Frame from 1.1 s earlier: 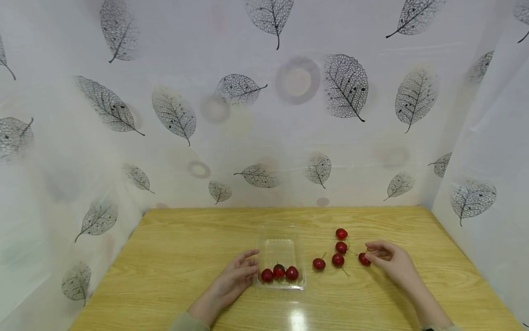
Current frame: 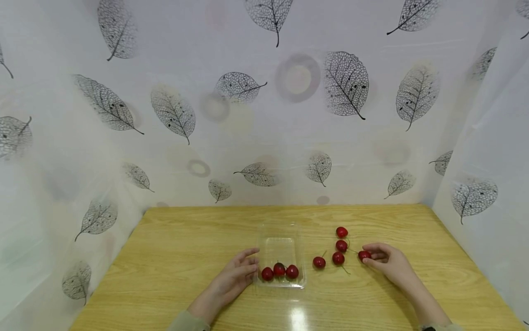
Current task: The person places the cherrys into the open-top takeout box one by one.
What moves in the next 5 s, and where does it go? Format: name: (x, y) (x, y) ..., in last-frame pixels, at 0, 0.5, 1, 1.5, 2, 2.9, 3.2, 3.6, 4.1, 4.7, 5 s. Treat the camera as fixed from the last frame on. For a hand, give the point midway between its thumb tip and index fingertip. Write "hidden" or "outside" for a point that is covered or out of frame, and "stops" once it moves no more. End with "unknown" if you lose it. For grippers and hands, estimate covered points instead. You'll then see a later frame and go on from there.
red cherry: (365, 256) (364, 255) (360, 250) (350, 244) (337, 238) (313, 239) (306, 242) (295, 247) (284, 255) (273, 260) (271, 263)
right hand: (364, 254) (364, 255) (359, 251) (349, 244) (335, 237) (312, 239) (305, 241) (293, 247) (282, 255) (271, 262) (270, 264)

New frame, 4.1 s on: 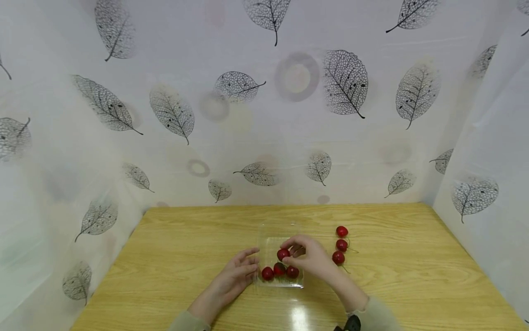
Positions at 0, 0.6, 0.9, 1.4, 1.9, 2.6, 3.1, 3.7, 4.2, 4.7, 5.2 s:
red cherry: (283, 255) (273, 260) (271, 263) (270, 264) (270, 262) (269, 257) stops
right hand: (282, 255) (271, 261) (270, 263) (269, 265) (269, 263) (277, 252) (290, 244) (309, 236) (323, 231) (334, 226) (341, 223)

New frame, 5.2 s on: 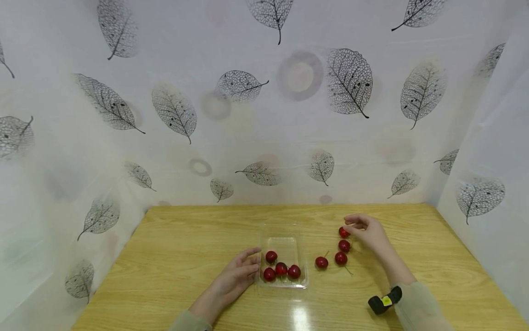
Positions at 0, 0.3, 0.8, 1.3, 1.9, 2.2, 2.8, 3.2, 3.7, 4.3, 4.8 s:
red cherry: (344, 233) (344, 233) (344, 233) (344, 233) (345, 232) (345, 230) (340, 227) (337, 224) (326, 222) (311, 227) (297, 235)
right hand: (344, 224) (347, 225) (346, 229) (344, 232) (345, 231) (344, 230) (340, 227) (336, 223) (325, 223) (310, 226) (296, 235)

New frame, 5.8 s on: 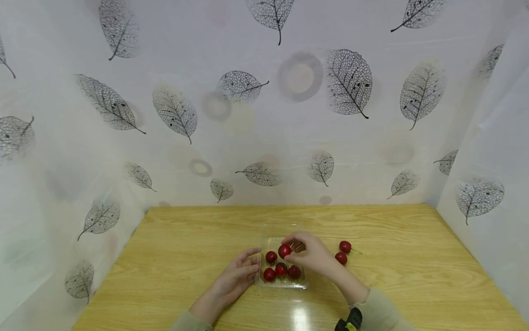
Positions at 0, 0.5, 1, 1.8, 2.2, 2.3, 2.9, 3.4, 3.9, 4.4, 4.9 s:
right hand: (283, 252) (281, 257) (281, 258) (283, 253) (284, 250) (285, 249) (292, 243) (302, 238) (315, 232) (325, 232) (338, 232)

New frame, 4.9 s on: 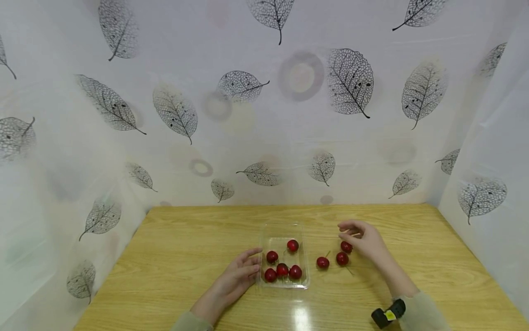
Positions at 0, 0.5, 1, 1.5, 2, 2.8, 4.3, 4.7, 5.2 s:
red cherry: (346, 246) (346, 246) (346, 246) (346, 246) (346, 245) (345, 245) (340, 239) (333, 236) (324, 235)
right hand: (339, 232) (347, 235) (348, 241) (348, 245) (348, 247) (347, 248) (341, 239) (334, 236) (324, 236)

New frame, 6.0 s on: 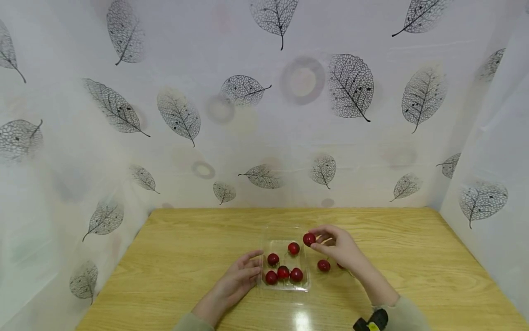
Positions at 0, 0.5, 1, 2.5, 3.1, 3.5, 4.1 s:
red cherry: (309, 239) (299, 243) (291, 251) (284, 263) (274, 265) stops
right hand: (309, 240) (300, 244) (291, 251) (285, 266) (285, 263) (285, 261) (291, 254)

